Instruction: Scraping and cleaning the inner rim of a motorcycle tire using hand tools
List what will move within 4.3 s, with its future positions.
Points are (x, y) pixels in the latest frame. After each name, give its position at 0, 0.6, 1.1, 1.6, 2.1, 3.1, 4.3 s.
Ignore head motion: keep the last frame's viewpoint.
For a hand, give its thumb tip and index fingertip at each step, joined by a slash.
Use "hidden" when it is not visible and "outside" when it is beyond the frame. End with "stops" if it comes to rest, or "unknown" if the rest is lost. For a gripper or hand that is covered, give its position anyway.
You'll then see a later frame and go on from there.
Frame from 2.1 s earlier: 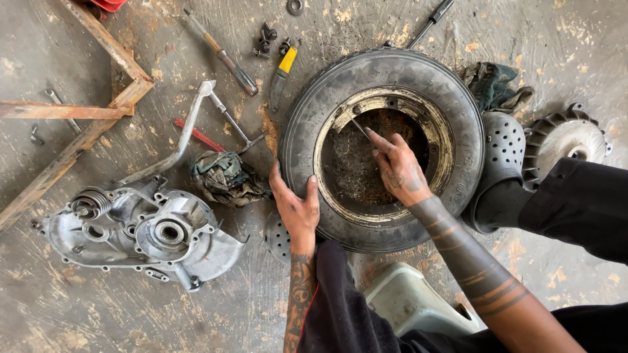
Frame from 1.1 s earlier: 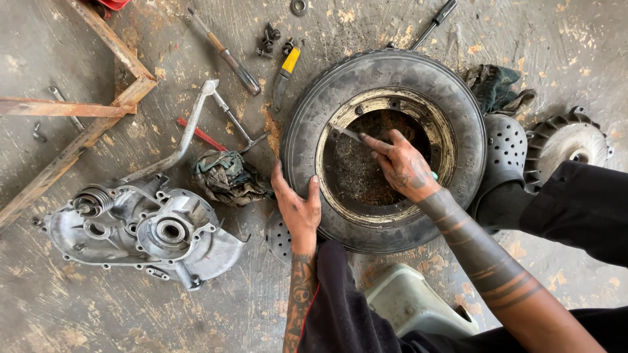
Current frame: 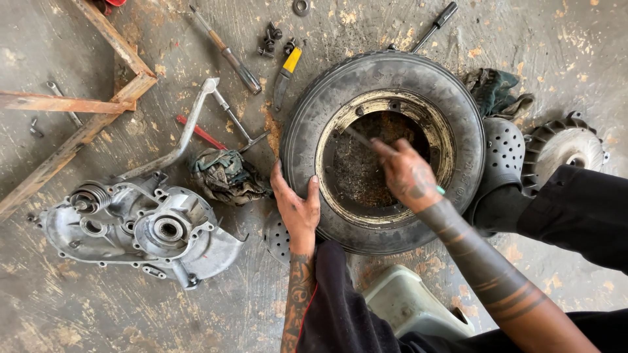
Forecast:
knife with mint-green handle: (387, 155) (380, 159) (384, 166) (380, 153) (367, 156) (371, 140) (369, 151)
scooter tire with cream metal rim: (384, 153) (384, 152) (385, 152) (377, 142) stops
left hand: (314, 174)/(278, 160) (316, 175)/(281, 158) (326, 179)/(279, 161) (314, 154)/(271, 128) (313, 155)/(270, 137) stops
right hand: (384, 162)/(373, 149) (379, 164)/(363, 153) (385, 168)/(369, 158) (382, 168)/(374, 141) (375, 159)/(347, 136) (369, 152)/(349, 133) (373, 142)/(354, 131)

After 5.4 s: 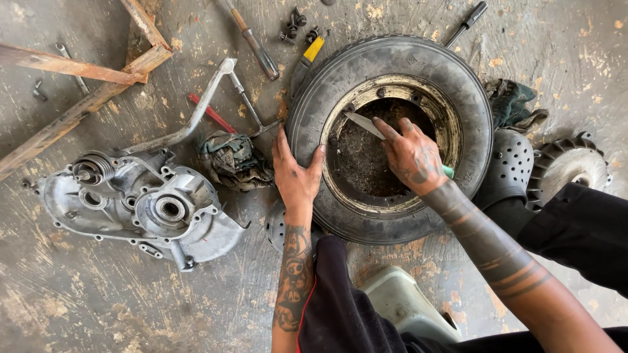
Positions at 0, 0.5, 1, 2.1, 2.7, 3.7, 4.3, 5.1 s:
knife with mint-green handle: (390, 138) (385, 151) (385, 146) (385, 145) (393, 134) (385, 147) (374, 160) (371, 160)
left hand: (325, 147)/(282, 126) (325, 147)/(282, 126) (324, 147)/(281, 126) (325, 148)/(282, 126) (325, 147)/(282, 126) (323, 147)/(281, 127) (333, 138)/(289, 105) (341, 136)/(297, 80)
right hand: (386, 143)/(375, 119) (379, 151)/(368, 130) (382, 144)/(370, 132) (382, 149)/(368, 133) (387, 140)/(373, 126) (382, 147)/(369, 129) (370, 166)/(362, 145) (366, 165)/(356, 146)

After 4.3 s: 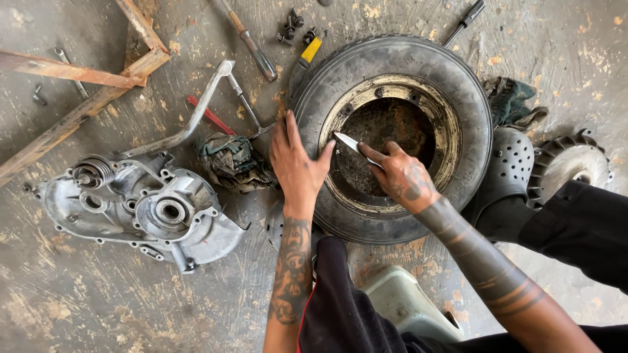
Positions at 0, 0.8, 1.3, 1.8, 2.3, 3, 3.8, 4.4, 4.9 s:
knife with mint-green handle: (374, 161) (370, 161) (374, 160) (375, 158) (382, 145) (394, 127) (390, 137) (390, 142) (390, 144)
left hand: (332, 140)/(288, 108) (340, 137)/(295, 82) (342, 134)/(297, 81) (343, 134)/(297, 80) (341, 131)/(297, 83) (320, 143)/(281, 117) stops
right hand: (370, 167)/(361, 146) (366, 166)/(355, 147) (369, 164)/(359, 143) (369, 160)/(358, 142) (378, 152)/(371, 132) (382, 127)/(361, 113) (379, 138)/(357, 124) (378, 142)/(358, 127) (377, 143)/(364, 135)

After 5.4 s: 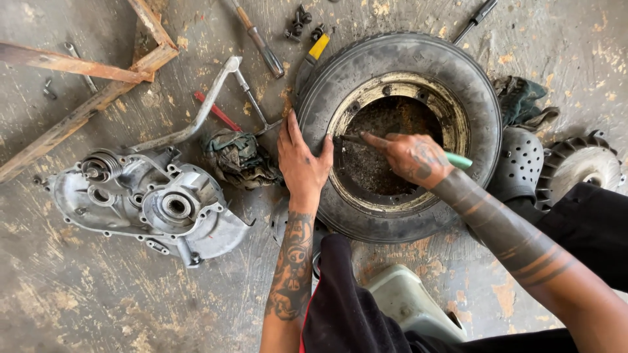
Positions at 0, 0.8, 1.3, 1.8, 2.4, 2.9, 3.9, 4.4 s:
knife with mint-green handle: (397, 148) (397, 145) (400, 137) (399, 140) (388, 140) (394, 136) (400, 133) (401, 136)
right hand: (388, 142)/(372, 133) (384, 137)/(367, 128) (386, 139)/(373, 135) (384, 138)/(368, 127) (378, 143)/(365, 120) (381, 140)/(369, 122) (389, 136)/(376, 120) (393, 138)/(377, 116)

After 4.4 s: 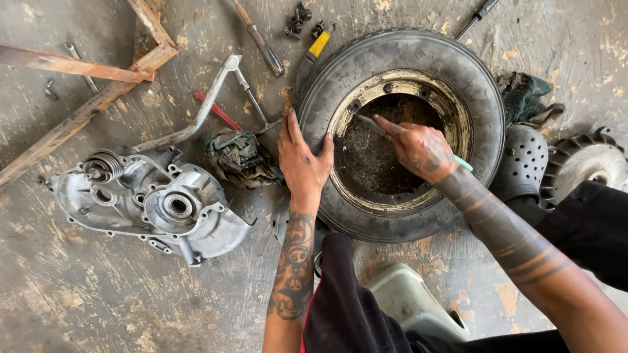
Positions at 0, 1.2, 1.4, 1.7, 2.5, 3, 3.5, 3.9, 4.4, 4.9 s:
knife with mint-green handle: (402, 138) (403, 132) (399, 135) (400, 145) (400, 139) (399, 139) (396, 149) (516, 61) (530, 149) (499, 147)
left hand: (331, 139)/(293, 113) (330, 141)/(293, 115) (331, 140)/(293, 114) (330, 140)/(293, 114) (330, 141)/(292, 114) (329, 140)/(291, 114) (326, 137)/(290, 118) (342, 182)/(287, 166) (343, 159)/(301, 115) (316, 124)/(284, 101)
right hand: (394, 140)/(378, 118) (390, 132)/(376, 114) (387, 137)/(375, 119) (388, 139)/(375, 122) (388, 141)/(374, 124) (387, 141)/(371, 123) (382, 147)/(367, 134) (487, 72)/(524, 41) (503, 126)/(511, 144) (479, 127)/(476, 123)

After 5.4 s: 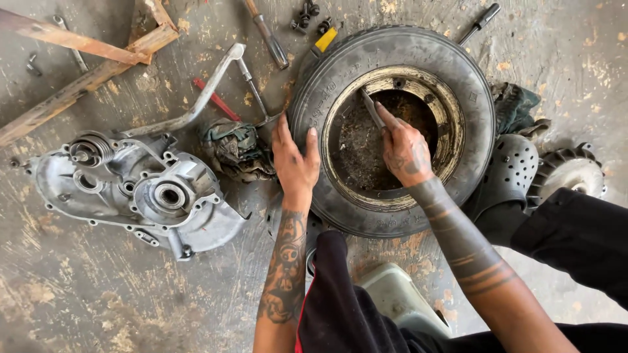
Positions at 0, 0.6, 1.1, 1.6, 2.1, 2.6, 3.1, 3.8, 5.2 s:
knife with mint-green handle: (387, 130) (388, 134) (392, 129) (396, 127) (388, 135) (386, 136) (393, 135) (392, 128) (399, 136)
scooter tire with cream metal rim: (391, 132) (393, 131) (396, 129) (398, 130) (402, 128) (401, 118) (398, 123) (397, 126) (398, 128)
right hand: (386, 133)/(377, 106) (384, 131)/(373, 105) (383, 132)/(370, 108) (378, 131)/(366, 108) (382, 135)/(366, 114) (382, 131)/(365, 113) (390, 127)/(374, 105) (387, 129)/(373, 107) (395, 133)/(380, 112)

